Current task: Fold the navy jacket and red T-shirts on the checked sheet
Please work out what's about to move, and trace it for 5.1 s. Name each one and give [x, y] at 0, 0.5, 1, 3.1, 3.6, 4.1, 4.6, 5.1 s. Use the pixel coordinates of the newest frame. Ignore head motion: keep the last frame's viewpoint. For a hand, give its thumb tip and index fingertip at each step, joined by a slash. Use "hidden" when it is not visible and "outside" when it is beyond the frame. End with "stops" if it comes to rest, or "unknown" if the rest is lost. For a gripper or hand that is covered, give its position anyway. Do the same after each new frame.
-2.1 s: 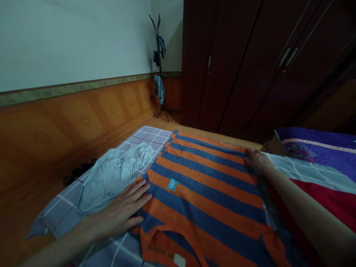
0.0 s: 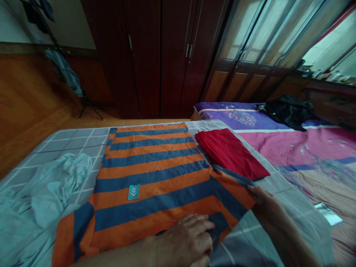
orange and navy striped T-shirt: [153, 182] [150, 183] [151, 182] [147, 166] [150, 163] [152, 181] [146, 172] [146, 170]
left hand: [212, 263]/[209, 252] outside/[215, 263] [200, 236]/[208, 228] unknown
right hand: [246, 186]/[246, 190] [212, 203]/[203, 198] [233, 213]/[222, 208] [203, 211]/[201, 179] [164, 205]/[153, 194] [102, 261]/[91, 245] outside/[86, 240] outside/[81, 247]

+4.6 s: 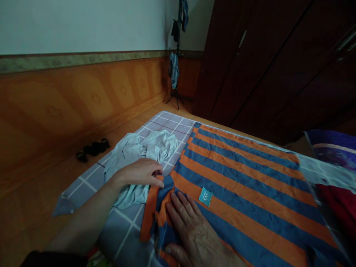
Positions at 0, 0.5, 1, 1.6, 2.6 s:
orange and navy striped T-shirt: [236, 194] [243, 196] [254, 202] [265, 213] [253, 210]
right hand: [169, 254]/[166, 207] [168, 260]/[164, 211] outside/[156, 235] outside/[154, 253] outside/[145, 263]

